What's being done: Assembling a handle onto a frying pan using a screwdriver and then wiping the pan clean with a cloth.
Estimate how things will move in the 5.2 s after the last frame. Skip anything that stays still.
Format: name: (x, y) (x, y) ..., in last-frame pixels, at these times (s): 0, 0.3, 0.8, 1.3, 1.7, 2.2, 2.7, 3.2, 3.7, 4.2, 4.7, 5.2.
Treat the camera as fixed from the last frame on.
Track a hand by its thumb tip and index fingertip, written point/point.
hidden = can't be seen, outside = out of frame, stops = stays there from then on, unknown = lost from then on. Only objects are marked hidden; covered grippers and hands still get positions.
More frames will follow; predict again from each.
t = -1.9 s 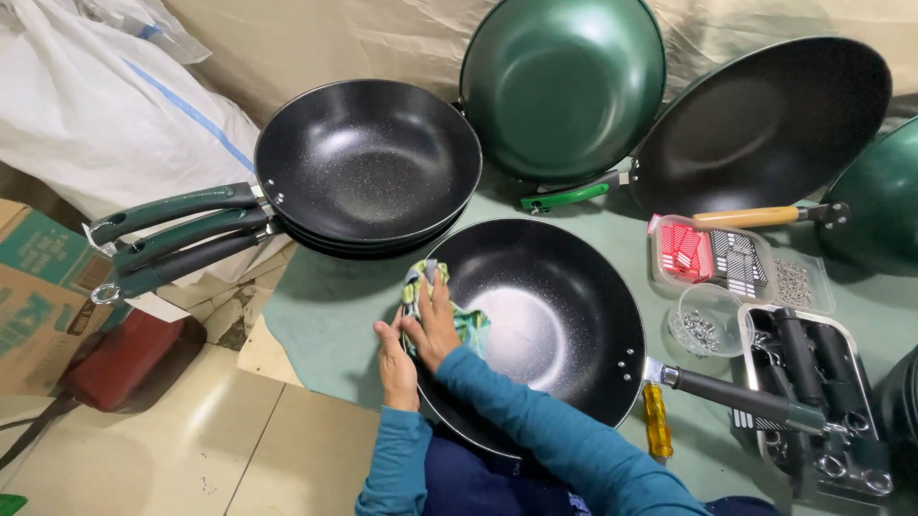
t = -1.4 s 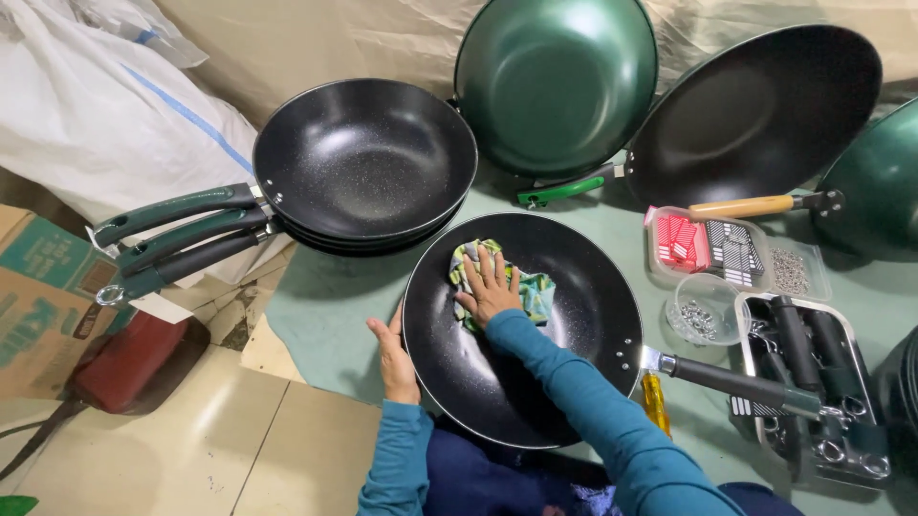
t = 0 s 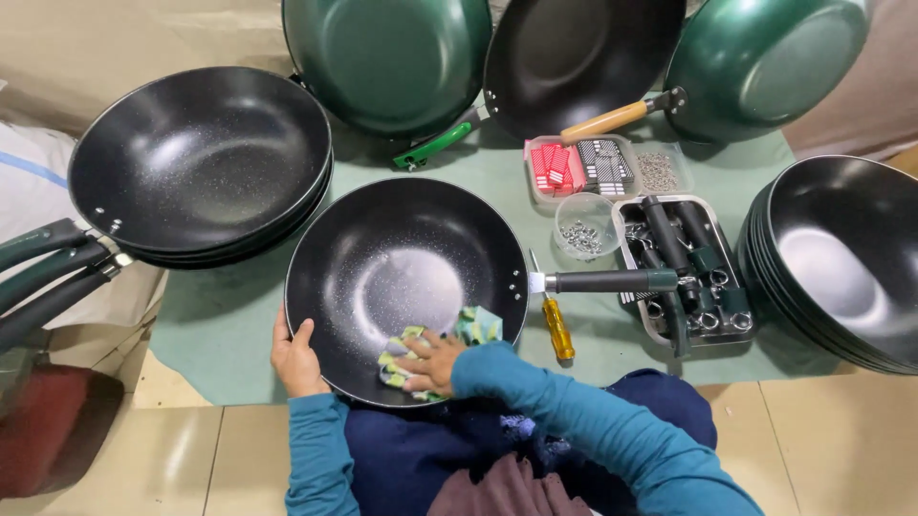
green and yellow patterned cloth: (438, 353) (480, 339) (454, 334) (403, 301) (470, 280) (415, 308) (462, 319) (532, 284) (496, 208) (516, 249) (438, 205) (456, 208)
left hand: (306, 320)/(283, 304) (312, 311)/(289, 293) (317, 310)/(295, 291) (317, 311)/(298, 293) (316, 309)/(296, 293) (304, 309)/(280, 292) (467, 327)/(433, 302) (534, 295)/(498, 269) (506, 215)/(459, 213) (531, 262)/(488, 253) (441, 220)/(411, 188) (442, 211)/(465, 169)
right hand: (404, 390)/(394, 362) (448, 375)/(438, 353) (433, 370)/(417, 336) (370, 334)/(362, 291) (448, 309)/(433, 271) (390, 340)/(373, 298) (511, 274)/(506, 246) (550, 273)/(565, 288) (554, 275)/(564, 282) stops

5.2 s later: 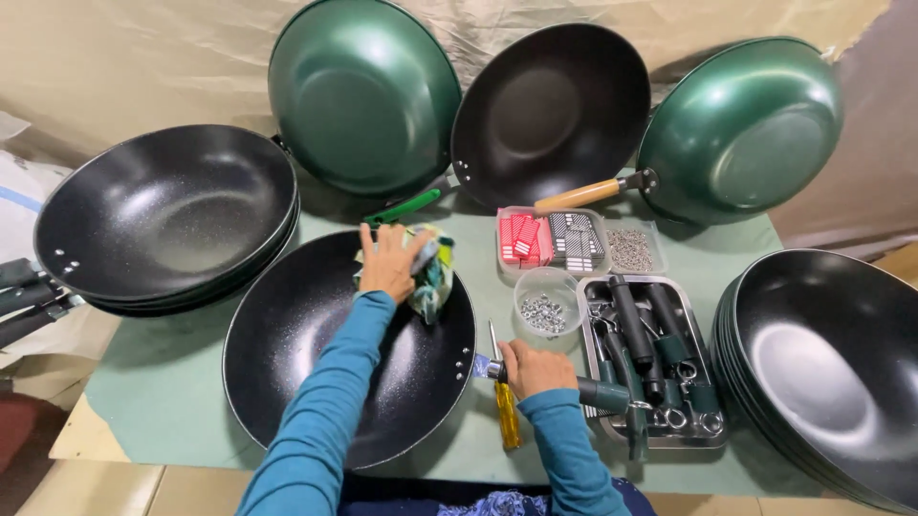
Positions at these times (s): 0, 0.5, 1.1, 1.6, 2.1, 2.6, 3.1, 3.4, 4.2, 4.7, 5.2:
black speckled frying pan with black and green handle: (350, 348) (348, 353) (345, 355) (343, 356) (340, 358) (339, 360) (336, 358) (338, 357) (359, 351) (369, 343) (373, 343)
green and yellow patterned cloth: (417, 267) (330, 265) (272, 399) (436, 446) (317, 353) (412, 360) (337, 348) (398, 385) (405, 337) (370, 387) (378, 359)
left hand: (404, 268)/(428, 229) (313, 259)/(324, 233) (250, 416)/(252, 374) (403, 450)/(405, 415) (300, 375)/(323, 333) (411, 370)/(417, 343) (343, 336)/(355, 323) (427, 397)/(418, 372) (423, 344)/(427, 308) (382, 405)/(400, 368) (407, 371)/(404, 333)
right hand: (498, 347)/(512, 355) (496, 348)/(511, 356) (490, 347)/(505, 352) (493, 348)/(514, 365) (491, 351)/(504, 355) (482, 357)/(498, 359) (469, 371)/(492, 365) (472, 389)/(491, 365) (494, 380)/(521, 366) (504, 372)/(528, 357) (507, 361)/(531, 341)

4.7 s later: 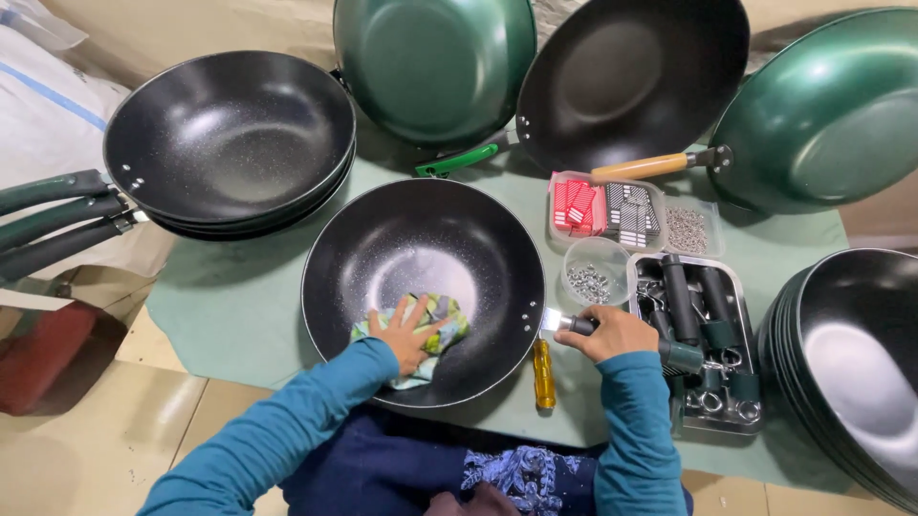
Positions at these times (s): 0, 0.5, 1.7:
black speckled frying pan with black and green handle: (423, 292) (425, 293) (426, 314)
green and yellow patterned cloth: (416, 335) (427, 309) (429, 300)
left hand: (427, 354)/(447, 321) (454, 324)/(454, 287) (461, 309)/(449, 276)
right hand: (558, 336)/(581, 324) (559, 326)/(585, 310) (530, 303)/(542, 284)

